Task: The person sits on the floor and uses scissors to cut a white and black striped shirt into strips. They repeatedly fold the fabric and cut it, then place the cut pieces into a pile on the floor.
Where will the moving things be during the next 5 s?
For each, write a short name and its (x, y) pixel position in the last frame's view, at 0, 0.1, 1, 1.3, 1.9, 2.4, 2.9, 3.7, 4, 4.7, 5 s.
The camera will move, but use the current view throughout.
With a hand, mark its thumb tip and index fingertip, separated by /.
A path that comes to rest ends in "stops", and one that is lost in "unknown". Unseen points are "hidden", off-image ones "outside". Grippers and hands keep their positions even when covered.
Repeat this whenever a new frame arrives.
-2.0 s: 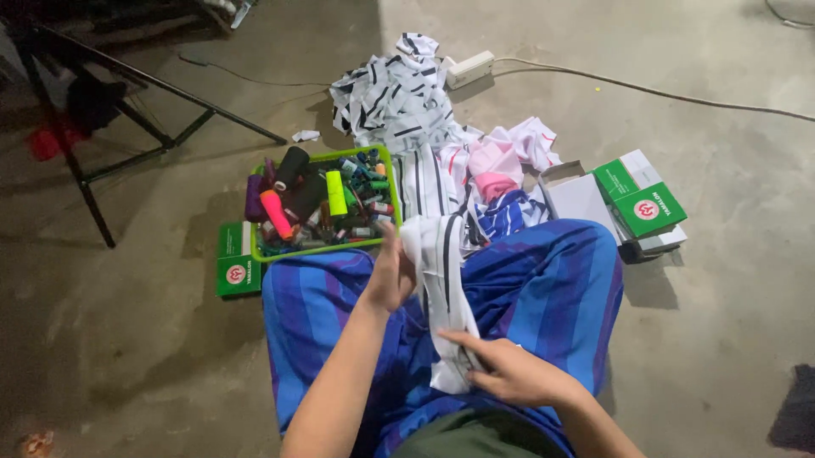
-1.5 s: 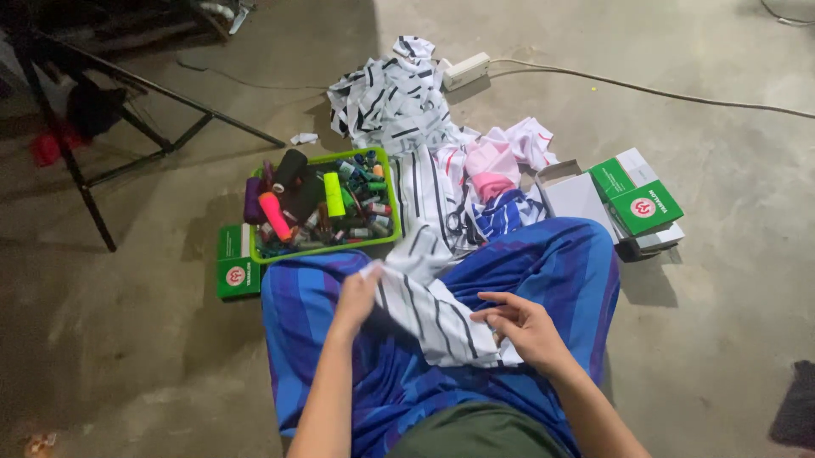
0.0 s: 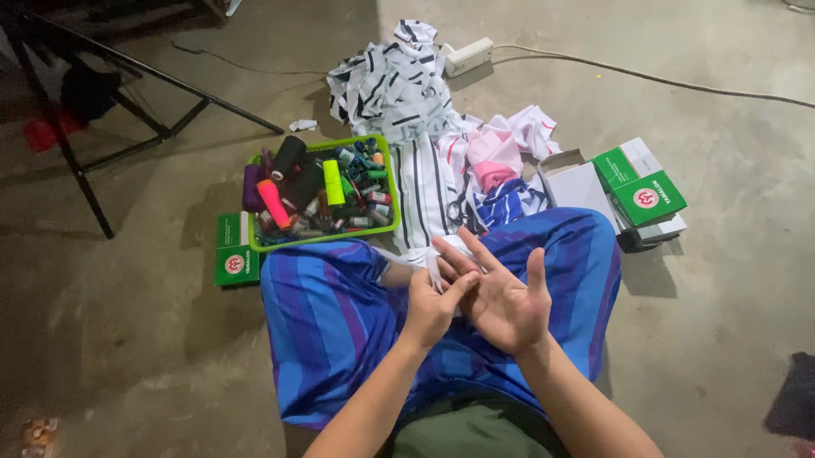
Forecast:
white fabric piece with black stripes: (436, 258) (436, 256) (429, 261) (430, 262) (431, 261) (458, 279) (458, 279) (458, 279) (458, 279) (443, 295) (432, 288)
left hand: (481, 272)/(467, 279) (473, 274)/(467, 279) (466, 282)/(460, 292) (469, 283)/(464, 293) (477, 274)/(465, 288) (454, 279)/(447, 295) (446, 294)/(446, 302) (479, 305)/(478, 304) (490, 321)/(466, 310) (425, 277)/(414, 269) (459, 286)/(471, 278)
right hand: (548, 251)/(462, 231) (549, 252)/(462, 230) (548, 266)/(460, 244) (549, 264)/(460, 244) (555, 273)/(469, 237) (490, 299)/(446, 255) (449, 307)/(429, 278) (454, 350)/(441, 318) (453, 349)/(433, 300) (448, 332)/(459, 269) (435, 347)/(461, 268)

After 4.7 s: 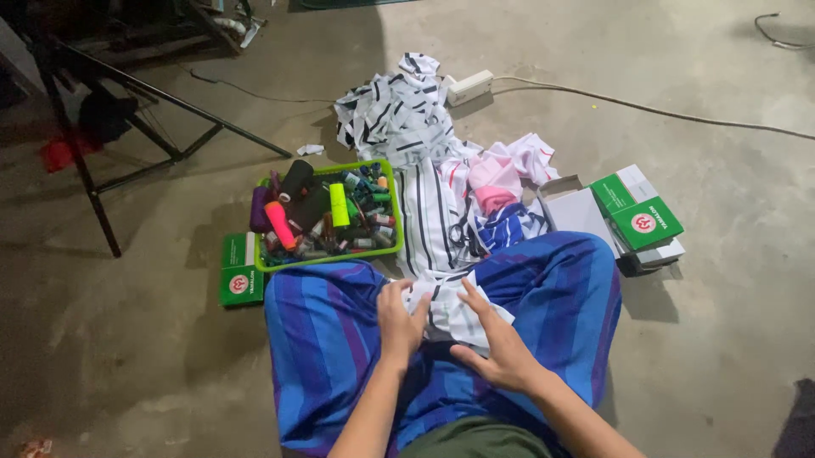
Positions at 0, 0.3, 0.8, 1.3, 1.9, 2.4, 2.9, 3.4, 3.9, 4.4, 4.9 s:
left hand: (429, 297)/(417, 288) (462, 305)/(474, 297) (462, 306)/(469, 302) (456, 302)/(457, 314) (458, 306)/(449, 321) (462, 307)/(457, 319) (467, 319)/(475, 307) (504, 353)/(495, 320) (462, 375)/(493, 313) (454, 351)/(453, 342) (469, 380)/(467, 392)
right hand: (452, 350)/(462, 288) (440, 365)/(465, 286) (420, 356)/(446, 283) (421, 355)/(450, 283) (421, 361)/(451, 284) (425, 363)/(459, 283) (437, 337)/(456, 280) (490, 281)/(487, 263) (451, 376)/(445, 369) (463, 354)/(489, 358) (463, 435)/(473, 413)

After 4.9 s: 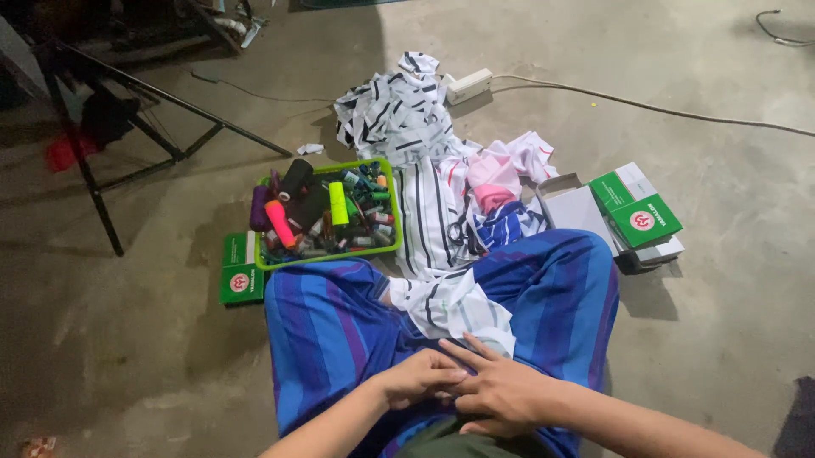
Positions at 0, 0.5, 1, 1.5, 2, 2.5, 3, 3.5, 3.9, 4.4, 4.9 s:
white fabric piece with black stripes: (456, 309) (456, 309) (456, 309) (456, 309) (456, 309) (460, 307) (446, 301) (458, 340) (457, 277) (449, 322) (442, 333)
left hand: (466, 377)/(465, 389) (463, 381)/(455, 393) (464, 398)/(459, 398) (463, 392)/(460, 394) (458, 396)/(451, 398) (447, 313)/(428, 312) (438, 303)/(429, 320) (436, 328)/(439, 323) (433, 323)/(437, 316) (434, 336)/(452, 333) (472, 400)/(488, 378)
right hand: (460, 432)/(471, 410) (460, 431)/(459, 414) (466, 427)/(447, 419) (464, 427)/(449, 417) (468, 427)/(447, 419) (503, 321)/(482, 293) (478, 332)/(478, 309) (481, 342)/(477, 314) (525, 322)/(533, 257) (511, 353)/(492, 310) (509, 383)/(472, 317)

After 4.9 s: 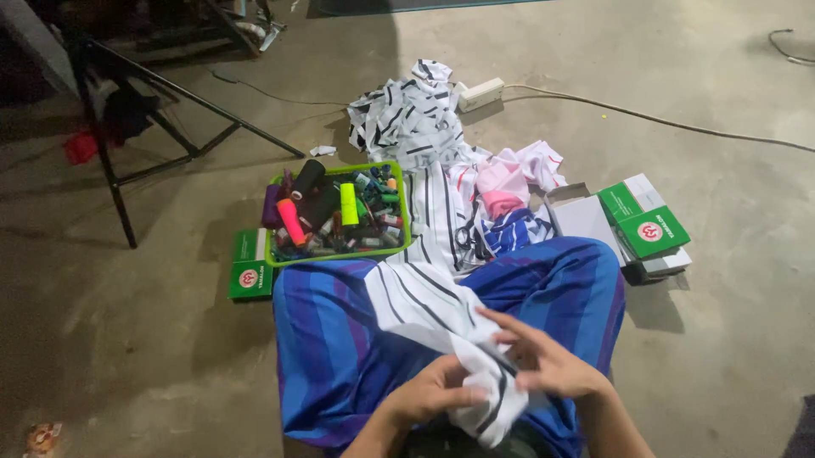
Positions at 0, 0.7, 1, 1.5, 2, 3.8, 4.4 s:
white fabric piece with black stripes: (452, 331) (467, 337) (458, 344) (471, 362) (489, 260) (452, 355) (456, 227)
left hand: (478, 400)/(494, 380) (457, 357)/(463, 360) (443, 350)/(459, 368) (472, 377)/(475, 371) (376, 169)/(423, 185) (450, 314)/(449, 311) (333, 122)/(357, 127)
right hand: (516, 383)/(481, 319) (505, 349)/(499, 313) (490, 380)/(475, 365) (589, 450)/outside (558, 341)/(530, 279) outside/(526, 455) (487, 302)/(482, 270)

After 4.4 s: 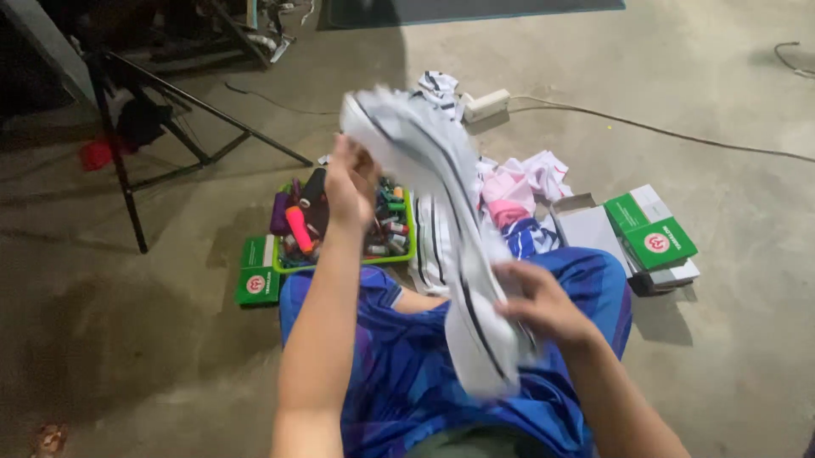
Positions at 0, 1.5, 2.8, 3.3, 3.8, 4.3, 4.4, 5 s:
white fabric piece with black stripes: (458, 235) (435, 279) (432, 285) (432, 284) (432, 284) (432, 281) (430, 279) (439, 269)
large black scissors: (476, 245) (476, 245) (475, 247) (476, 247) (480, 246) (484, 248) (484, 260) (429, 315)
left hand: (338, 133)/(362, 137) (430, 306)/(429, 305) (435, 314)/(433, 311) (436, 314)/(433, 311) (438, 314)/(435, 313) (438, 315)/(437, 312) (438, 313)/(436, 310) (432, 302)/(435, 311)
right hand: (489, 310)/(484, 278) (479, 297)/(475, 281) (474, 249)/(488, 254) (472, 249)/(470, 252) (478, 249)/(478, 247) (501, 262)/(471, 276) (495, 288)/(484, 284) (447, 351)/(434, 346)

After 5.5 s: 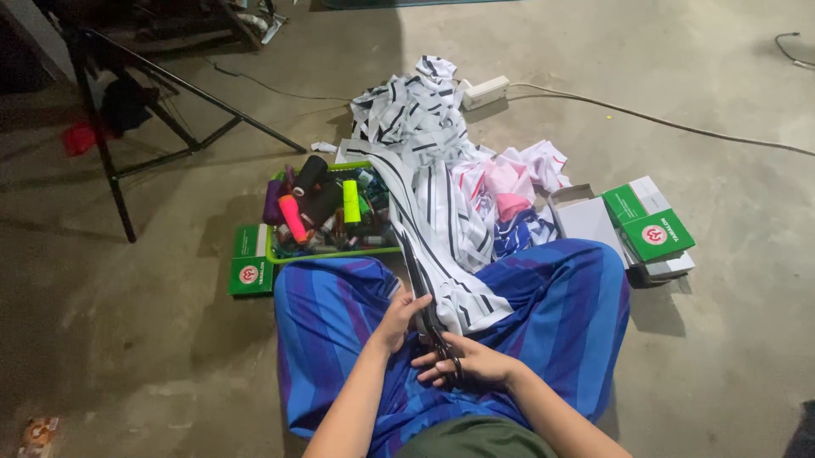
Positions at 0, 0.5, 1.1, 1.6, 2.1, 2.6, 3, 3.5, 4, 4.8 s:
white fabric piece with black stripes: (436, 261) (426, 260) (409, 256) (428, 260) (421, 260) (420, 266) (424, 272) (422, 269) (439, 273) (464, 40)
large black scissors: (429, 316) (454, 298) (482, 293) (487, 289) (481, 283) (482, 284) (481, 289) (481, 283) (530, 285) (605, 59)
left hand: (430, 296)/(433, 305) (411, 283)/(410, 270) (391, 279)/(392, 260) (433, 300)/(437, 293) (420, 296)/(423, 296) (360, 301)/(357, 297) (240, 303)/(241, 308) (404, 328)/(373, 301) (420, 316)/(423, 306) unknown
right hand: (439, 367)/(421, 342) (442, 353)/(447, 328) (473, 307)/(450, 322) (459, 313)/(468, 303) (452, 325)/(463, 305) (457, 325)/(466, 306) (457, 326)/(464, 309) (458, 327)/(463, 308) (495, 331)/(507, 309) (591, 50)/(605, 42)

